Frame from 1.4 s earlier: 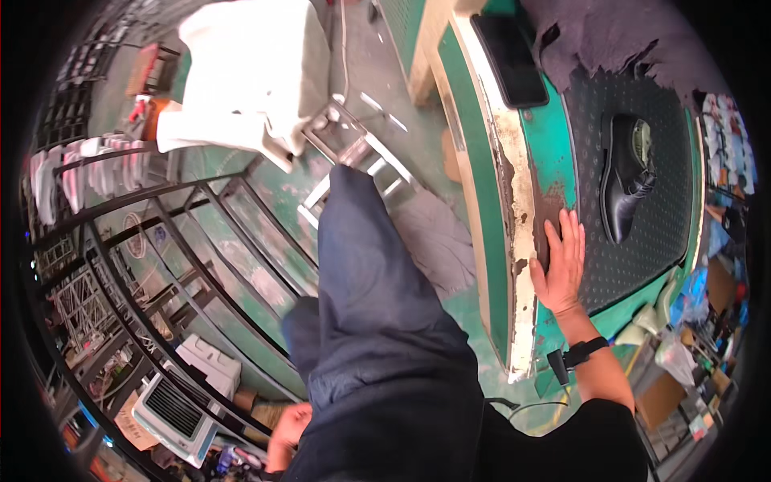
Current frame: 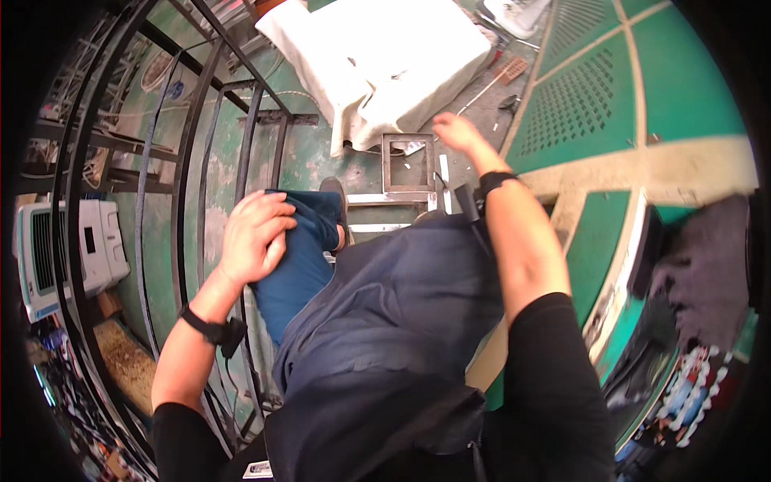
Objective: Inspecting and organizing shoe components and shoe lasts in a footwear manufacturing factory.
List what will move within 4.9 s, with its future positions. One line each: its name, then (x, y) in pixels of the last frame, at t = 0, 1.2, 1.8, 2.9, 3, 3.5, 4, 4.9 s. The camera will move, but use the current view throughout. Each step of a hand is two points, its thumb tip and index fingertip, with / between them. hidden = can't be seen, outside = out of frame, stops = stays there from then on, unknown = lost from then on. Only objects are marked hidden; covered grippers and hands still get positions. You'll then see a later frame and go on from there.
black leather shoe: (622, 382) (622, 382) (622, 382) (658, 408) (639, 418) (403, 268) (365, 257) (341, 249)
flat metal hand tool: (445, 169) (400, 178) (380, 181) hidden hidden hidden hidden hidden
left hand: (278, 234)/(289, 225) (353, 295)/(360, 282) (303, 271)/(318, 260) (506, 339)/(572, 280) (525, 398)/(594, 296) (377, 258)/(398, 272) (368, 182)/(363, 166) (378, 165)/(406, 174)
right hand: (434, 129)/(435, 120) (433, 201)/(433, 195) (389, 202)/(393, 182) (673, 426)/(682, 384) (677, 425)/(692, 366) (467, 207)/(453, 204) (405, 182)/(387, 186) (398, 181)/(379, 187)

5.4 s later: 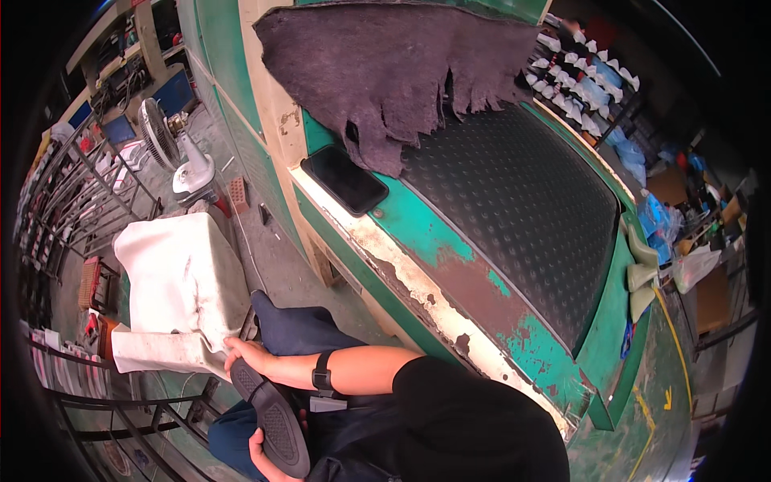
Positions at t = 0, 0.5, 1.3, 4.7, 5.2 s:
black leather shoe: (272, 417) (300, 425) (220, 474) hidden hidden
left hand: (256, 430)/(271, 414) (269, 466)/(254, 433) outside (234, 430)/(230, 425) (207, 437)/(209, 429)
right hand: (226, 338)/(226, 368) (258, 360)/(257, 366) (213, 446)/(234, 462) (283, 137)/(270, 107) (486, 174)/(501, 162)

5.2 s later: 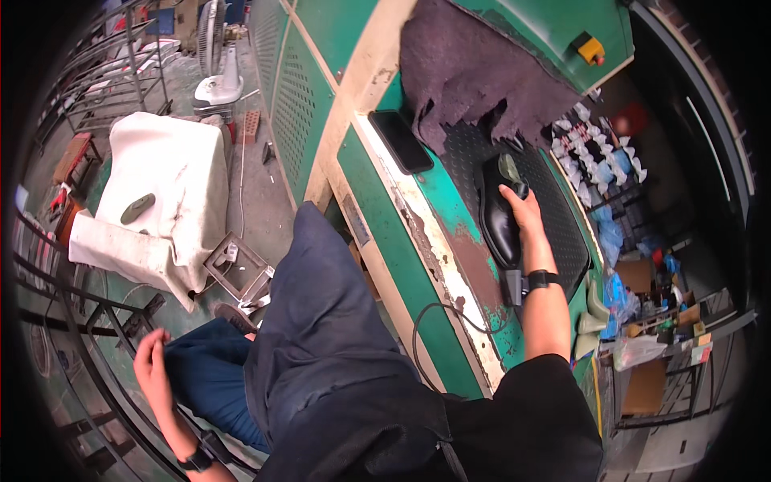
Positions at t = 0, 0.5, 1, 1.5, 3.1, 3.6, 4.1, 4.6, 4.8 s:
black leather shoe: (500, 214) (458, 214) (274, 335) (278, 323) (263, 315) (147, 397) (185, 372) hidden hidden
olive green shoe last: (510, 169) hidden hidden hidden hidden (217, 280) (139, 211) stops
left hand: (157, 342)/(162, 334) (302, 307)/(314, 238) (238, 356)/(246, 332) (253, 334)/(255, 322) (243, 342)/(244, 320) (170, 446)/(150, 386) (195, 442)/(123, 432) unknown
right hand: (502, 188)/(513, 186) (508, 176)/(436, 140) (246, 263)/(241, 276) (252, 265)/(243, 272) (230, 242)/(218, 258) (243, 283)/(210, 304) (153, 355)/(156, 367) (92, 390)/(63, 379) (123, 323)/(106, 323)

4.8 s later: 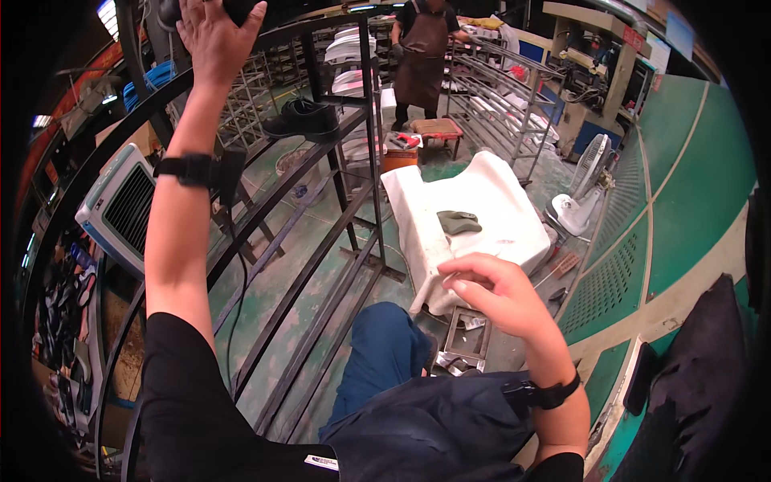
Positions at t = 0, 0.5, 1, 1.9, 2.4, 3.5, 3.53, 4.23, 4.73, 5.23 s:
black leather shoe: (211, 10) hidden hidden hidden hidden (362, 92) stops
black leather shoe: hidden hidden hidden (686, 432) (634, 475) (442, 388) (443, 389) (430, 387) (442, 382) (454, 391)
left hand: (265, 7)/outside (393, 194)/(413, 171) (397, 311)/(406, 296) (403, 312)/(411, 298) (434, 301)/(446, 297) (434, 363)/(449, 375) (436, 363)/(448, 372) (464, 328)/(471, 340) (441, 366)/(456, 383) (447, 377)/(461, 380)
right hand: (460, 287)/(446, 270) (651, 379)/(639, 364) unknown

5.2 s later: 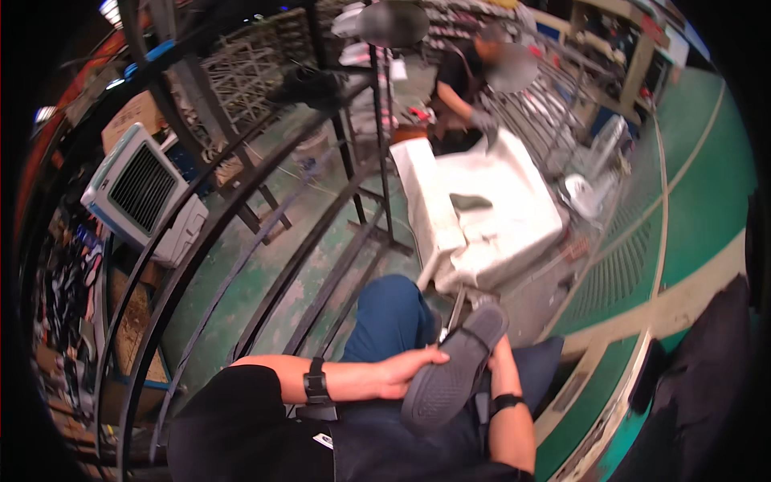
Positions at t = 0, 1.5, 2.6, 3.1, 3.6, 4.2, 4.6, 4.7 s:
black leather shoe: (454, 368) (268, 99) hidden hidden hidden hidden hidden hidden
black leather shoe: hidden hidden hidden (705, 388) (662, 407) (634, 475) (641, 459) (576, 391)
left hand: (445, 353)/(461, 357) (304, 119)/(283, 104) (392, 280)/(397, 277) (408, 280)/(412, 276) (400, 282)/(404, 278) (439, 294)/(444, 294) (518, 415)/(569, 361) (504, 422)/(553, 351)
right hand: (490, 316)/(479, 314) (414, 262)/(402, 244) (692, 430)/(692, 434) (698, 358)/(707, 363) (684, 381)/(689, 394) (648, 463)/(651, 473) (680, 448)/(685, 407) (663, 410)/(651, 359)

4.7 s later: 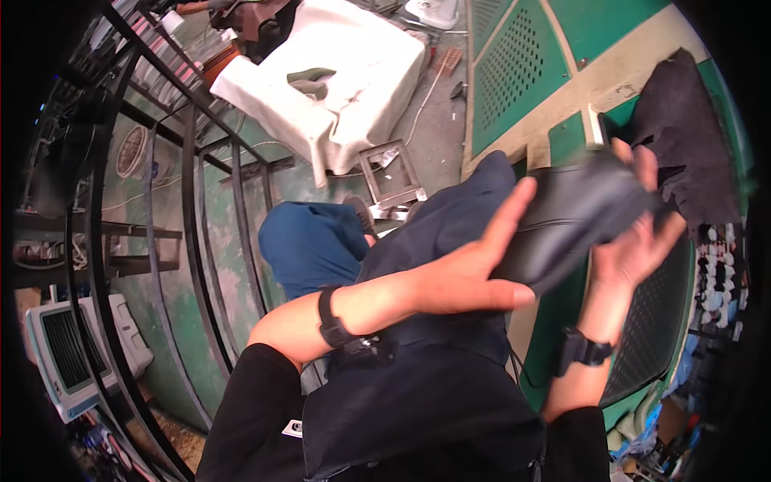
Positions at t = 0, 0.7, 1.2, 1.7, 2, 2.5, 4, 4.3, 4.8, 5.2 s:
black leather shoe: (572, 223) (378, 242) (378, 235) (411, 251) (417, 250) (413, 251) (377, 219) (273, 237) (289, 212) hidden
olive green shoe last: hidden hidden hidden hidden hidden hidden (439, 213) (391, 124) (301, 90) hidden
left hand: (518, 301)/(521, 187) (364, 212)/(379, 209) (378, 174)/(394, 184) (398, 182)/(406, 188) (403, 185)/(413, 189) (405, 160)/(423, 172) (357, 275)/(352, 199) (269, 280)/(306, 229) (306, 274)/(237, 215) unknown
right hand: (673, 215)/(633, 159) (395, 176)/(390, 174) (395, 170)/(391, 169) (426, 180)/(417, 182) (435, 179)/(424, 181) (429, 174)/(407, 182) (433, 178)/(404, 191) (439, 120)/(382, 138) (299, 187)/(278, 198) (212, 228)/(158, 169)

